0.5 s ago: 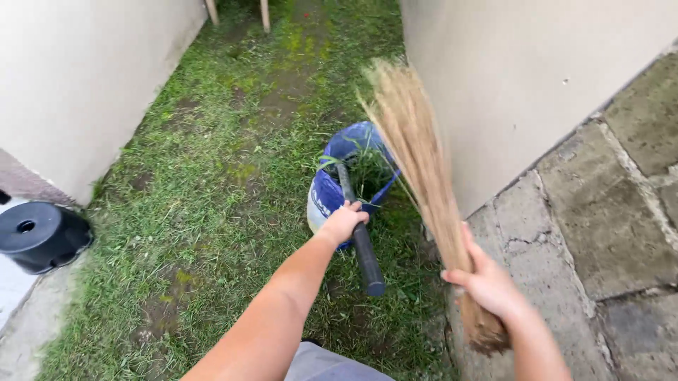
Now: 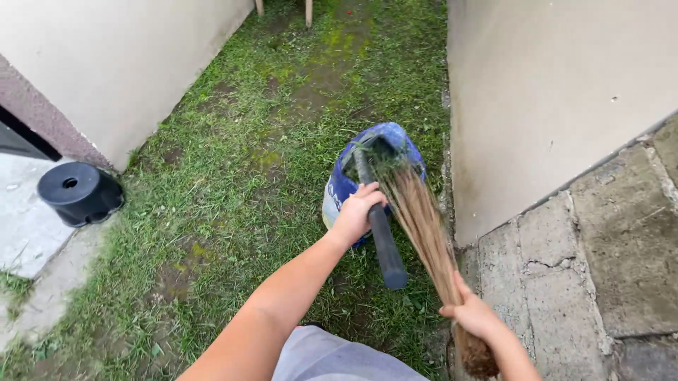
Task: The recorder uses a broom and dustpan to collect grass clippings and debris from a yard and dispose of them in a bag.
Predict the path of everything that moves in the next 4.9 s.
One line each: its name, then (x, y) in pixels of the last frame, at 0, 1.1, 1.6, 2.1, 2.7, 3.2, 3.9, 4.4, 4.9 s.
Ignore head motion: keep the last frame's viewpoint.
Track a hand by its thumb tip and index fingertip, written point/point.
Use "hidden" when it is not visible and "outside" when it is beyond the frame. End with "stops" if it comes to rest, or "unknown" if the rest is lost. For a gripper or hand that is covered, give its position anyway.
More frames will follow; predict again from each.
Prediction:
straw stick broom: (432, 254) (483, 251) (455, 236) (314, 271) outside outside outside outside outside
black long-handled dustpan: (371, 196) (364, 176) (306, 194) (168, 310) outside outside outside outside outside
left hand: (377, 212)/(380, 202) (362, 214)/(370, 205) (311, 222)/(310, 214) (182, 318)/(170, 310) outside outside outside outside outside
right hand: (445, 313)/(459, 268) (497, 307)/(504, 278) (479, 306)/(480, 262) (363, 303)/(351, 268) outside outside outside outside outside

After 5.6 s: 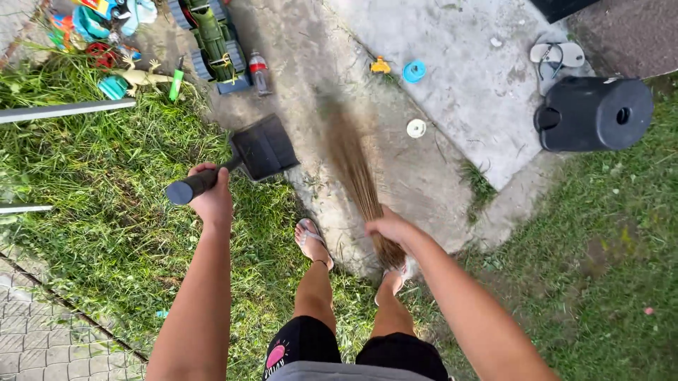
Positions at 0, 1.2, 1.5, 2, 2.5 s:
straw stick broom: (360, 188) (337, 239) (272, 243) (260, 208) (306, 22)
black long-handled dustpan: (242, 159) (191, 188) (186, 191) (182, 189) (160, 190)
left hand: (225, 170)/(212, 168) (185, 209)/(179, 203) (185, 216)/(184, 210) (179, 205)/(163, 204) (206, 159)/(197, 162)
right hand: (370, 232)/(373, 215) (358, 295)/(366, 262) (289, 293)/(295, 280) (288, 237)/(294, 237) (308, 94)/(322, 69)

